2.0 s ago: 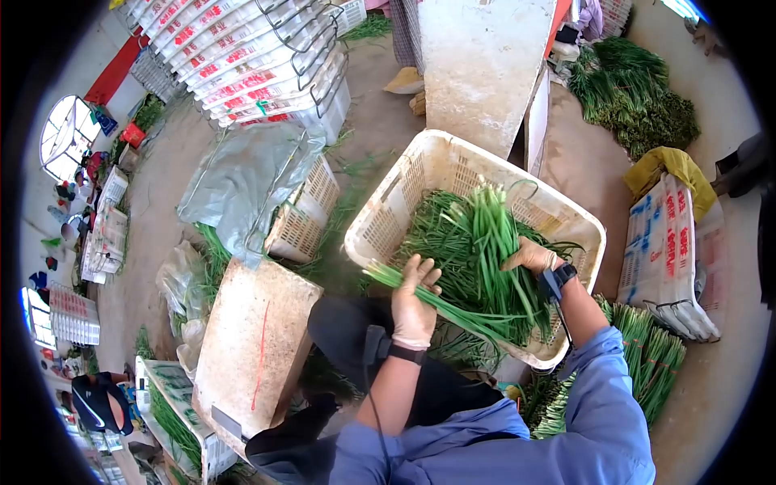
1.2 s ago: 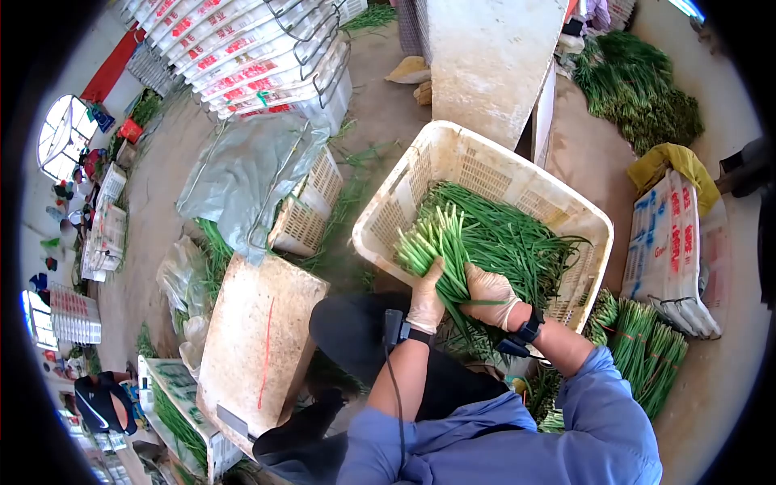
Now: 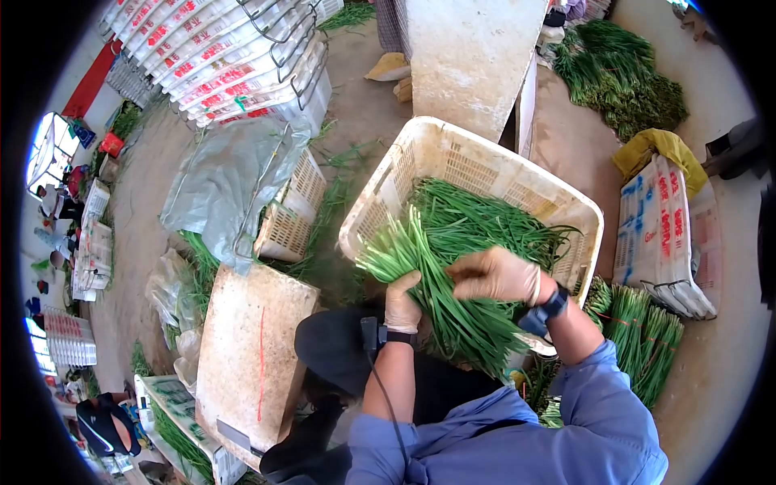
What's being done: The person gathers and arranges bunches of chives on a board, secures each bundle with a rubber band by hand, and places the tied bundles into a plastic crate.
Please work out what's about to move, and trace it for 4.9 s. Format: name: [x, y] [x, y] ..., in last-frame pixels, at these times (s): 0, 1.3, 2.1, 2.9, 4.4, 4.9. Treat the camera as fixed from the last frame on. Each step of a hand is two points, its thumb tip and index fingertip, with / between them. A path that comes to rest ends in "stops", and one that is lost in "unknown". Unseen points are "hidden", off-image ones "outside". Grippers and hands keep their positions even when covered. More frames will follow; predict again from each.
bunch of green chives: [436, 291] [438, 285] [441, 286] [435, 275] [443, 286] [451, 246]
left hand: [416, 273]/[425, 256] [420, 270]/[422, 253] [420, 273]/[419, 257] [441, 261]/[427, 244] [446, 266]/[423, 245] [459, 285]/[416, 251]
right hand: [457, 293]/[451, 268] [443, 251]/[432, 243] [538, 204]/[525, 212] [404, 270]/[406, 201] [406, 263]/[387, 207] [470, 182]/[473, 139]

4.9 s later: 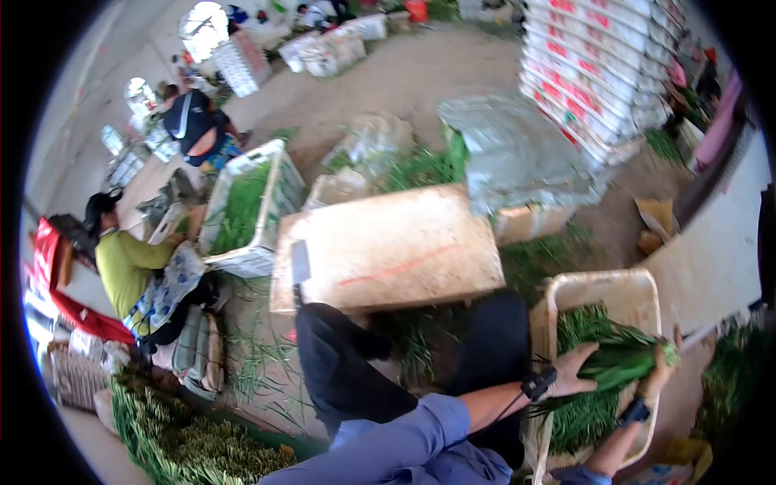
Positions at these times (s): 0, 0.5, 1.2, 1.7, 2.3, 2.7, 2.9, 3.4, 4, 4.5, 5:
bunch of green chives: [612, 363] [619, 351] [548, 253] [394, 191] [398, 272] [414, 284] [417, 286] [427, 288] [424, 292] stops
left hand: [592, 386]/[595, 342] [479, 291]/[473, 260] [375, 291]/[359, 268] [358, 277]/[405, 294] [375, 289]/[404, 296] [395, 302]/[414, 304] [412, 315]/[416, 302] [422, 315]/[428, 305] [425, 316]/[429, 305] [422, 308]/[428, 300] [419, 311]/[429, 311]
right hand: [658, 344]/[677, 325] [678, 315]/[701, 295] [576, 196]/[606, 146] [380, 237]/[360, 218] [376, 330]/[373, 289] [427, 310]/[415, 321] [429, 300]/[420, 308] [412, 337]/[430, 311] [412, 337]/[424, 315] [417, 329]/[428, 315] [428, 317]/[430, 309]

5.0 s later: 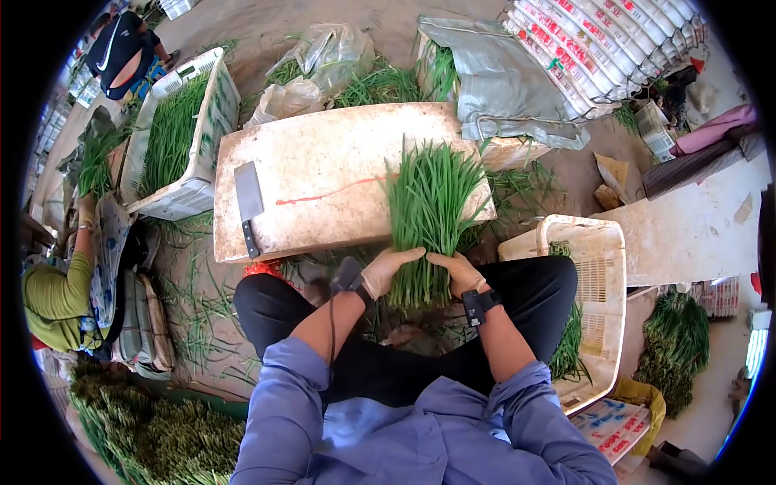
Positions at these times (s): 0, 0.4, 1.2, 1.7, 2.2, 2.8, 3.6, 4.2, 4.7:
bunch of green chives: [427, 228] [432, 221] [438, 154] [442, 154] [439, 154] [422, 213] [363, 223] [329, 218] [338, 222]
left hand: [422, 249]/[425, 247] [436, 247]/[435, 239] [438, 185]/[435, 167] [442, 186]/[439, 168] [435, 183]/[433, 171] [407, 207]/[422, 200] [350, 211]/[377, 186] [307, 203]/[335, 172] [315, 213]/[347, 180]
right hand: [430, 255]/[425, 244] [438, 253]/[433, 239] [431, 191]/[433, 168] [440, 184]/[439, 168] [441, 179]/[438, 168] [428, 195]/[417, 194] [455, 226]/[452, 216] [454, 316]/[461, 311] [410, 240]/[407, 239]

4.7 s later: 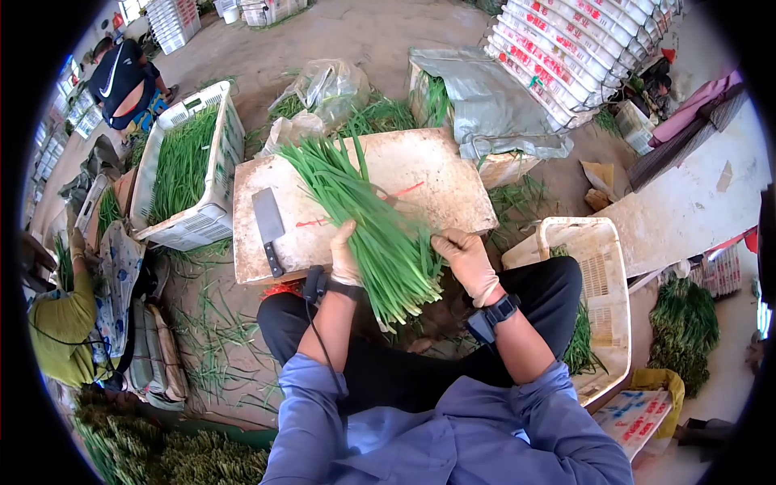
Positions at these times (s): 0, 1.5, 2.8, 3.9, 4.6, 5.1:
bunch of green chives: [370, 230] [346, 226] [359, 231] [389, 233] stops
left hand: [351, 221]/[374, 194] [330, 213]/[342, 188] [343, 226]/[362, 197] [371, 233]/[386, 225] [380, 229]/[400, 213] [376, 226]/[395, 216]
right hand: [433, 242]/[430, 242] [455, 301]/[453, 290] [452, 244]/[450, 245] [430, 241]/[420, 242] [421, 242]/[421, 238] [409, 257]/[415, 262]

